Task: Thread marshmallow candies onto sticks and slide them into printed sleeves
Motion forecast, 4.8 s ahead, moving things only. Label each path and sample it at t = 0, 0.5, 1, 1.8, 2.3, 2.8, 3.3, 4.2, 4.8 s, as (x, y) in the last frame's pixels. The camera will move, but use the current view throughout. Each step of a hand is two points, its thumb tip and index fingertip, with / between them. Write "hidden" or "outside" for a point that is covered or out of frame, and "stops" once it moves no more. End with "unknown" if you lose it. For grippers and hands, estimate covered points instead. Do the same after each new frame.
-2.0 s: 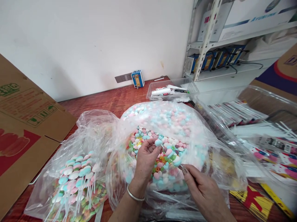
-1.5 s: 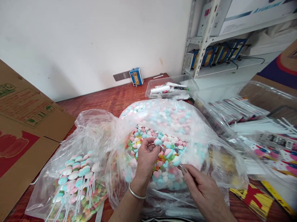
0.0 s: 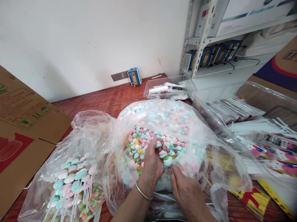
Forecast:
marshmallow skewer on white stick: (165, 157) (166, 160) (165, 157) (167, 159) (167, 159) (74, 169) hidden hidden hidden
marshmallow skewer on white stick: hidden hidden hidden hidden hidden hidden hidden (173, 179) (182, 162)
left hand: (157, 138)/(161, 141) (159, 143)/(163, 150) (152, 143)/(160, 141) (160, 148)/(161, 145) (163, 154)/(163, 148) (80, 161)/(79, 160) (121, 167)/(120, 159) (154, 182)/(161, 177) (148, 141)/(152, 140)
right hand: (173, 172)/(169, 169) (173, 173)/(171, 175) (171, 169)/(167, 168) (173, 174)/(169, 174) (171, 175)/(166, 171) (169, 178)/(166, 176) (171, 197)/(173, 202) (183, 183)/(177, 177) (186, 167)/(178, 164)

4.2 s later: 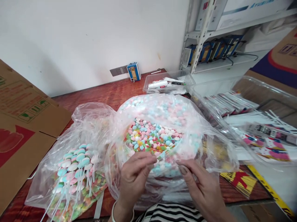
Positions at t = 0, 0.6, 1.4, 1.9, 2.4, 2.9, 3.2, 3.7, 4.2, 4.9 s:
marshmallow skewer on white stick: (171, 163) (179, 150) (178, 152) (178, 151) (178, 151) (169, 146) (169, 147) (172, 149) (172, 150) (167, 151)
pastel blue and pink marshmallow candy: hidden hidden hidden hidden (157, 130) (161, 134) (162, 136) (165, 139) (169, 144) (167, 149)
left hand: (153, 165)/(160, 160) (147, 133)/(151, 132) (147, 131)/(151, 131) (155, 129)/(157, 132) (157, 132)/(158, 129) (162, 135)/(161, 132) (163, 137)/(161, 134) (167, 141)/(166, 138) (169, 146)/(170, 142) (142, 141)/(145, 140)
right hand: (180, 167)/(174, 162) (183, 154)/(175, 152) (182, 157)/(175, 158) (182, 156)/(175, 158) (182, 155)/(175, 157) (177, 158)/(168, 147) (178, 158)/(168, 148) (177, 156)/(167, 149) (175, 154)/(168, 155) (170, 154)/(171, 163)

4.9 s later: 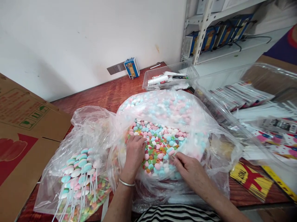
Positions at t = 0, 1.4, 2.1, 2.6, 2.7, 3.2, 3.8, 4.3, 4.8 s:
marshmallow skewer on white stick: (171, 153) (170, 155) (178, 151) (174, 156) (174, 156) (166, 156) (166, 165) (170, 160) (166, 162)
pastel blue and pink marshmallow candy: (170, 151) (169, 154) (177, 150) (173, 154) (174, 155) (166, 155) (165, 165) (170, 158) (166, 162)
left hand: (144, 142)/(147, 142) (146, 147)/(149, 147) (149, 140)/(153, 139) (154, 139)/(157, 139) (150, 140)/(154, 139) (158, 160)/(160, 160) (156, 158)/(156, 157) (151, 155)/(155, 154) (153, 154)/(154, 151)
right hand: (174, 157)/(175, 166) (173, 160)/(172, 167) (181, 158)/(182, 166) (178, 160)/(178, 167) (177, 161)/(177, 168) (172, 163)/(170, 168) (171, 171)/(174, 183) (175, 165)/(171, 170) (172, 169)/(172, 178)

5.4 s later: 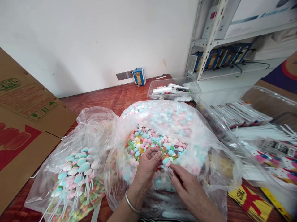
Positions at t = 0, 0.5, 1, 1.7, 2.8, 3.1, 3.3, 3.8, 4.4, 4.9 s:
marshmallow skewer on white stick: (166, 162) (169, 159) (183, 157) (187, 155) (179, 162) (178, 164) (179, 163) (178, 162) (173, 160) (173, 163)
pastel blue and pink marshmallow candy: (166, 162) (170, 160) (183, 156) (186, 149) (179, 163) (178, 164) (179, 163) (179, 161) (172, 160) (173, 162)
pink and white marshmallow candy: hidden hidden hidden (177, 154) (168, 146) (169, 147) (170, 148) (171, 151) (170, 152) (167, 152)
left hand: (162, 154)/(159, 153) (167, 152)/(166, 157) (166, 141)/(164, 141) (180, 158)/(176, 151) (171, 149)/(166, 144) (173, 150)/(168, 146) (173, 152)/(169, 147) (173, 153)/(173, 149) (167, 143)/(172, 147) (168, 146)/(173, 154)
right hand: (172, 173)/(165, 172) (172, 164)/(170, 171) (184, 164)/(187, 174) (182, 157)/(180, 159) (181, 168)/(182, 181) (180, 168)/(176, 176) (180, 167)/(173, 172) (180, 165)/(175, 173) (176, 167)/(173, 174) (178, 173)/(174, 168)

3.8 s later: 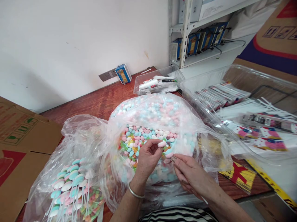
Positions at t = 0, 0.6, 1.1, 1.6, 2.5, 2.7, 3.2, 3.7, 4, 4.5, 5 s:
marshmallow skewer on white stick: (169, 154) (163, 153) (165, 155) (160, 150) (154, 161) (154, 162) (159, 155) (157, 157) (155, 160) (154, 162) (155, 159)
pastel blue and pink marshmallow candy: (169, 153) (163, 153) (166, 154) (161, 151) (154, 161) (154, 162) (159, 155) (158, 158) (156, 160) (155, 162) (158, 160)
pink and white marshmallow candy: (161, 144) (159, 146) (157, 146) (155, 146) (148, 156) (147, 157) (152, 149) (150, 152) (149, 154) (147, 156) (150, 154)
left hand: (163, 146)/(162, 142) (154, 138)/(161, 141) (156, 140)/(163, 147) (146, 142)/(149, 141) (143, 152)/(142, 153) (144, 155)/(144, 156) (129, 154)/(131, 152) (132, 157)/(136, 157) (134, 154)/(137, 153) (139, 152)/(139, 153) (145, 152)/(146, 151)
right hand: (170, 157)/(168, 164) (167, 159)/(166, 165) (171, 164)/(168, 159) (166, 158)/(166, 164) (161, 167)/(163, 175) (161, 168)/(162, 176) (166, 161)/(166, 169) (164, 164)/(164, 171) (163, 166)/(163, 174) (162, 168)/(163, 177) (164, 167)/(161, 173)

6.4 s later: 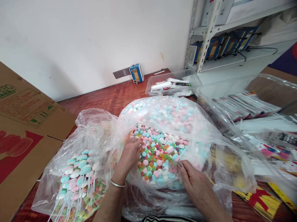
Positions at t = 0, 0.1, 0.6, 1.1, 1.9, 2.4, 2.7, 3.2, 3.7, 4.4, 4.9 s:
marshmallow skewer on white stick: (174, 156) (173, 156) (172, 157) (172, 157) (170, 157) (174, 154) (174, 154) (166, 162) stops
pastel blue and pink marshmallow candy: (175, 158) (174, 157) (174, 157) (172, 159) (171, 158) (172, 149) (173, 150) (169, 166) stops
pink and white marshmallow candy: (170, 150) (168, 150) (167, 150) (167, 150) (165, 150) (168, 140) (169, 140) (162, 157) stops
pink marshmallow candy: hidden hidden hidden hidden (139, 149) (165, 158) (167, 157) (152, 147) (155, 148) stops
left hand: (140, 145)/(145, 145) (141, 146)/(146, 146) (137, 140)/(138, 140) (135, 144)/(136, 147) (141, 153)/(143, 146) (169, 162)/(165, 155) (170, 161)/(170, 153) (155, 149)/(152, 144) (158, 150)/(156, 145) stops
right hand: (180, 165)/(180, 173) (178, 165)/(179, 173) (179, 166)/(178, 172) (178, 166)/(178, 174) (174, 165)/(173, 171) (169, 159)/(168, 160) (169, 159)/(170, 163) (175, 174)/(172, 179) stops

